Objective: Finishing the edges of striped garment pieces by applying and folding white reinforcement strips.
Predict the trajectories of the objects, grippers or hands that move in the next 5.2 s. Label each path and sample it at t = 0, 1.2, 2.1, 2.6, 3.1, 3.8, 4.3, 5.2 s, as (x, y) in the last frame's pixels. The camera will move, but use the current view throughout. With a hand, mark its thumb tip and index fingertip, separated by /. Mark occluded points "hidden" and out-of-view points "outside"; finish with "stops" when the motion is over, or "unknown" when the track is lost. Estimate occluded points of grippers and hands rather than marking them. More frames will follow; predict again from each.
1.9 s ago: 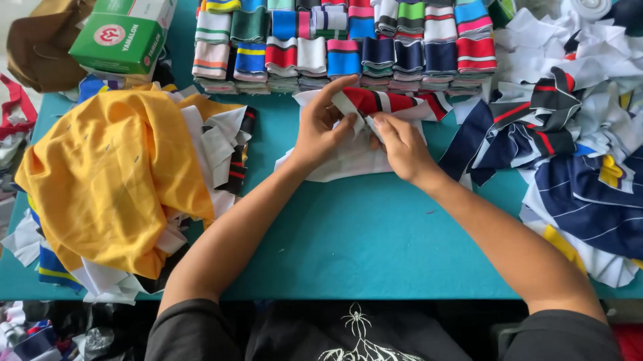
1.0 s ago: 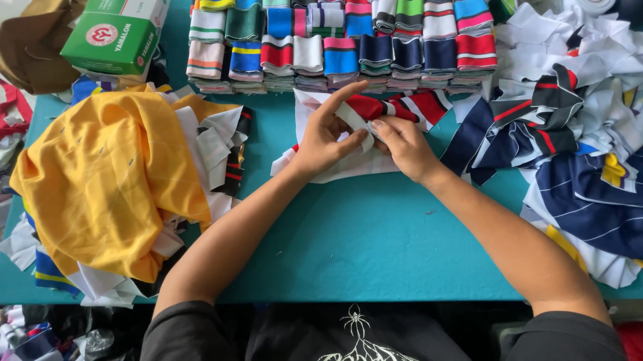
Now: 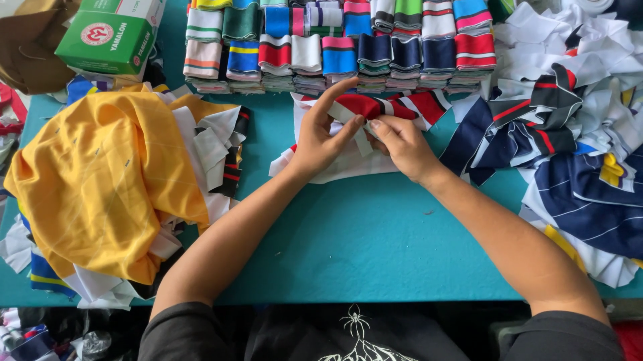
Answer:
red, white and black striped fabric: (366, 127) (366, 129) (366, 127) (365, 127) (363, 127) (365, 128) (362, 129) (380, 96)
small white-wrapped snipping tool: (373, 130) hidden hidden (375, 140) (375, 140) (376, 142) (406, 120) (503, 50)
left hand: (364, 119)/(355, 78) (367, 131)/(360, 80) (370, 143)/(372, 90) (372, 149)/(372, 90) (374, 153)/(375, 91) (374, 155)/(376, 93) (368, 146)/(363, 80) (335, 80)/(340, 52)
right hand: (371, 117)/(378, 147) (371, 118)/(378, 150) (368, 120)/(382, 154) (370, 119)/(378, 152) (366, 118)/(374, 152) (367, 121)/(374, 151) (377, 124)/(381, 150) (463, 45)/(468, 49)

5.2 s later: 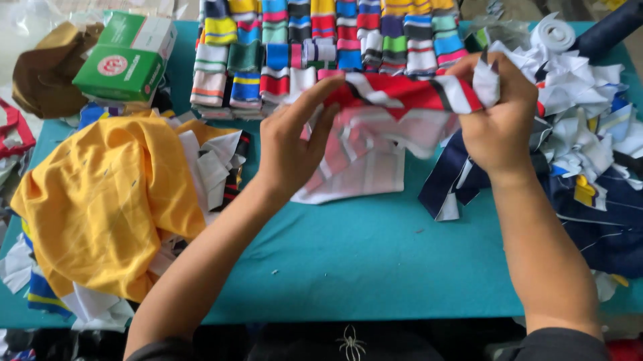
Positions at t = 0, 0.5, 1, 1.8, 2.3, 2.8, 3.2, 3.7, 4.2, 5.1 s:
red, white and black striped fabric: (377, 120) (361, 170) (363, 128) (359, 153) (359, 147) (355, 143) (348, 154) (362, 130) (359, 149) (358, 146)
small white-wrapped snipping tool: (485, 82) (402, 163) (451, 99) (401, 147) (414, 126) (409, 118) (392, 141) (421, 112) (408, 135) (375, 149)
left hand: (336, 106)/(341, 81) (330, 173)/(317, 137) (317, 109)/(318, 96) (323, 136)/(317, 139) (327, 120)/(322, 98) (322, 122)/(319, 96) (310, 137)/(317, 116) (319, 132)/(319, 110) (344, 143)/(340, 110) (346, 152)/(346, 115)
right hand: (451, 77)/(454, 81) (405, 182)/(382, 145) (440, 100)/(427, 85) (394, 161)/(396, 155) (400, 131)/(398, 129) (389, 132)/(390, 105) (399, 153)/(383, 135) (417, 110)/(402, 103) (393, 151)/(390, 125) (370, 153)/(373, 145)

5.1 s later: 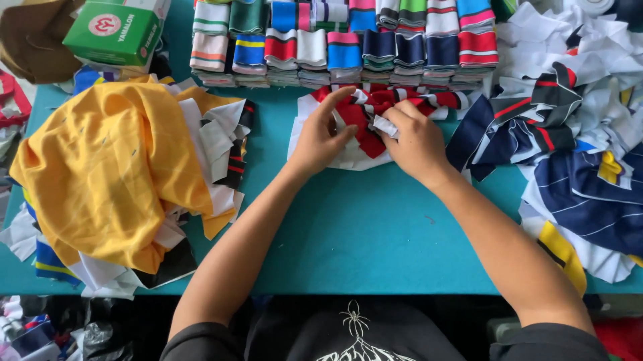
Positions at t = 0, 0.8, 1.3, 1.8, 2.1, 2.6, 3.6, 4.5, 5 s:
small white-wrapped snipping tool: (384, 125) (403, 120) (372, 142) (375, 139) (376, 139) (377, 140) (379, 140) stops
left hand: (354, 128)/(354, 88) (359, 117)/(345, 75) (346, 107)/(331, 59) (361, 122)/(347, 64) (361, 124)/(354, 67) (364, 126)/(359, 68) (372, 139)/(363, 68) (376, 149)/(372, 73) (374, 156)/(373, 72)
right hand: (378, 130)/(382, 122) (393, 116)/(385, 111) (376, 128)/(363, 137) (378, 123)/(373, 146) (375, 123)/(379, 148) (377, 123)/(373, 146) (380, 125)/(374, 146) (380, 125)/(375, 144) (379, 125)/(369, 145)

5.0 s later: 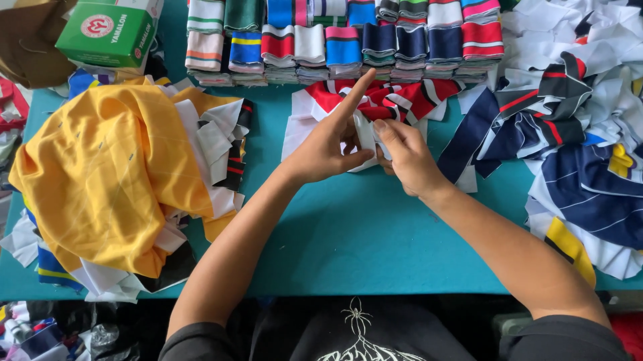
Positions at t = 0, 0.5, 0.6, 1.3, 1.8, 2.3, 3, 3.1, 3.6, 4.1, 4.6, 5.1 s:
red, white and black striped fabric: (372, 114) (367, 123) (367, 121) (388, 147) (395, 121) (396, 124) (397, 123) stops
small white-wrapped snipping tool: (381, 141) (421, 98) (412, 100) (432, 125) (472, 50) (379, 137) (378, 141) (377, 144) (375, 141) (378, 139) stops
left hand: (374, 154)/(371, 68) (360, 132)/(356, 72) (345, 107)/(354, 80) (336, 141)/(340, 118) (333, 99)/(346, 66) (340, 121)/(338, 64) (338, 115)/(342, 74) (344, 116)/(346, 69) (363, 125)/(345, 63) (367, 125)/(343, 61) (370, 129)/(343, 60) (374, 135)/(351, 63)
right hand: (379, 121)/(369, 142) (390, 111)/(404, 85) (397, 113)/(403, 87) (417, 150)/(422, 123) (443, 48)/(452, 36) (376, 120)/(360, 141) (382, 127)/(362, 129) (377, 131)/(358, 136) (375, 125)/(374, 145) (377, 122)/(374, 144) stops

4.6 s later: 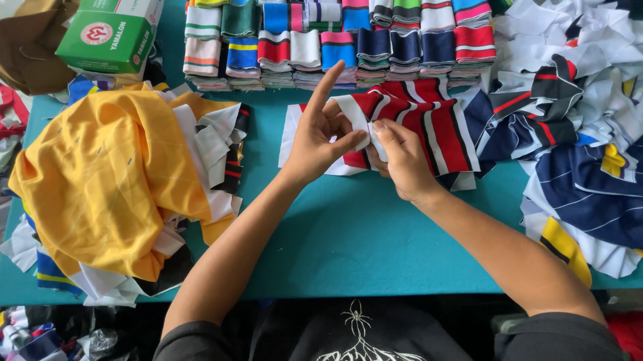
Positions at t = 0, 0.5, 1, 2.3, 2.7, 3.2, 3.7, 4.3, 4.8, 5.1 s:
left hand: (367, 132)/(340, 64) (371, 138)/(347, 68) (372, 148)/(355, 73) (368, 135)/(360, 83) (375, 138)/(356, 70) (377, 147)/(360, 73) (379, 153)/(364, 77) (382, 163)/(371, 82) (377, 170)/(370, 86) (375, 165)/(366, 82)

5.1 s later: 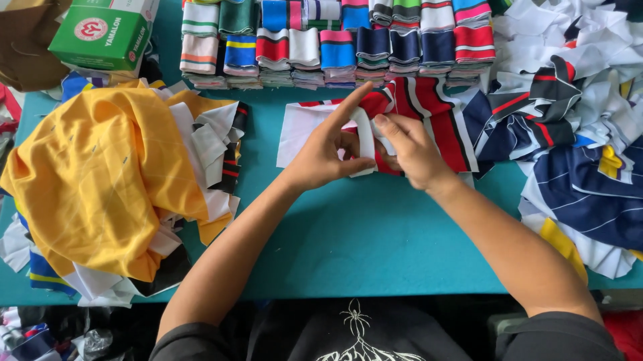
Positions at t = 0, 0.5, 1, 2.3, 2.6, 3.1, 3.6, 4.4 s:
red, white and black striped fabric: (392, 118) (382, 129) (373, 84) (367, 110) stops
small white-wrapped snipping tool: (383, 137) (447, 103) (534, 43) (366, 132) (358, 141) (363, 137) stops
left hand: (375, 165)/(367, 81) (320, 90)/(331, 77) (284, 34)/(282, 5) (337, 119)/(332, 69) (337, 123)/(322, 61) (350, 133)/(331, 63) stops
right hand: (377, 113)/(376, 142) (436, 107)/(442, 96) (508, 27)/(530, 31) (370, 112)/(357, 142) (355, 119)/(354, 155) (365, 121)/(358, 148) (364, 120)/(359, 152) (367, 122)/(363, 152)

